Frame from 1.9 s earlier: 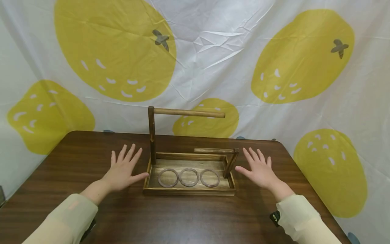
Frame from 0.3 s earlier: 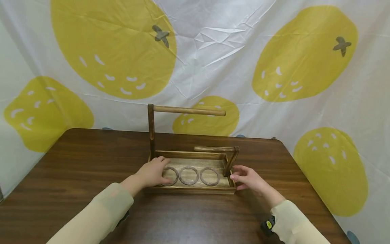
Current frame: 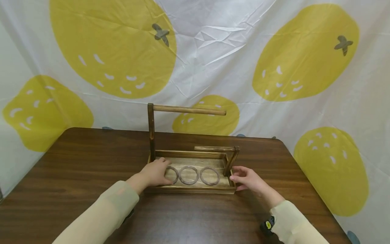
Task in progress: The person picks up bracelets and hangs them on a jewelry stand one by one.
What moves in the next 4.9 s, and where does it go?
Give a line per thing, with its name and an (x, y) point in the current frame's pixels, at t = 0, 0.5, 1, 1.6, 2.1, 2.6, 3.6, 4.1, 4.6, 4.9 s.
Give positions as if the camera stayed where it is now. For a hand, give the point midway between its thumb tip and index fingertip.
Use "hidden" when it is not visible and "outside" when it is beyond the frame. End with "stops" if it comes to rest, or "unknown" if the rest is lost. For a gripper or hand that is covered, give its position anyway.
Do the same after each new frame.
translucent pale purple bangle: (169, 176) (169, 175) (169, 175) (169, 169) (172, 162) (174, 159) (178, 153) (182, 151) (186, 150) (188, 150)
left hand: (176, 170) (176, 174) (176, 172) (176, 165) (178, 160) (180, 157) (184, 152) (188, 150) (191, 150) (193, 148)

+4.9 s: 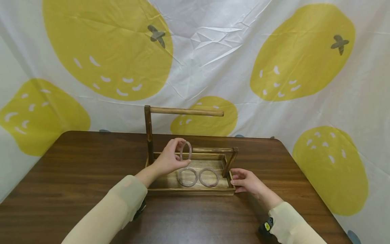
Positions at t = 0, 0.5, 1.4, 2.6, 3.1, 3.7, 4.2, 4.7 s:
translucent pale purple bangle: (186, 151) (189, 151) (193, 151) (198, 149) (201, 149) (204, 149) (205, 148) (207, 150)
left hand: (191, 150) (194, 150) (198, 149) (202, 148) (204, 147) (207, 148) stops

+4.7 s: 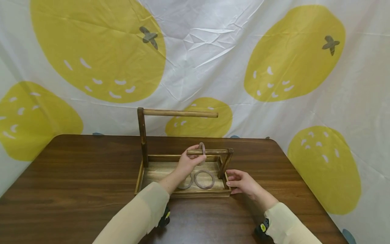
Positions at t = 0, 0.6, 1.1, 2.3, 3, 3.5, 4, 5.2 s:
translucent pale purple bangle: (202, 151) (207, 152) (208, 152) (212, 157) stops
left hand: (205, 150) (209, 150) (210, 150) (203, 148) (193, 152) (193, 163) (192, 173) (188, 171)

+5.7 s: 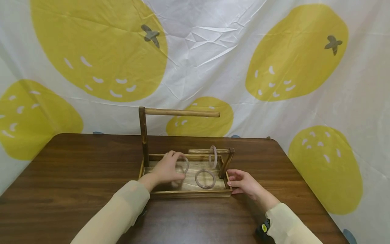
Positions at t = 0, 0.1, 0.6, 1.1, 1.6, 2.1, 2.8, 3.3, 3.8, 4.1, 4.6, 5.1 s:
translucent pale purple bangle: (181, 166) (180, 165) (178, 160) (177, 157) (177, 154) (179, 153) (186, 152) (191, 151) (194, 151) (197, 151) (198, 151) (201, 152)
left hand: (187, 164) (187, 163) (185, 157) (184, 154) (184, 151) (186, 150) (192, 148) (196, 148) (199, 148) (201, 149) (201, 148) (204, 149)

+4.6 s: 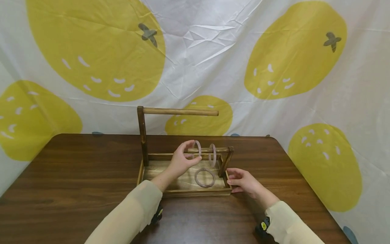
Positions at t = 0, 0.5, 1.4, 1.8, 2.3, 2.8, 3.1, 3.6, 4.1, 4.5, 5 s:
translucent pale purple bangle: (197, 150) (200, 151) (207, 153) stops
left hand: (200, 147) (203, 148) (208, 150) (202, 149) (193, 149) (187, 150) (189, 155) (192, 162) (197, 167) (203, 167) (207, 170)

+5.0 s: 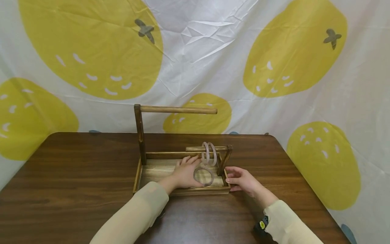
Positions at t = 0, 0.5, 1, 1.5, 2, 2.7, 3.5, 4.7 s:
translucent pale purple bangle: (204, 177) (204, 177) (203, 177) (200, 176) (194, 174) (185, 168) (179, 162) (174, 155)
left hand: (206, 169) (210, 173) (213, 171) (207, 174) (200, 172) (192, 164) (186, 160) (181, 153)

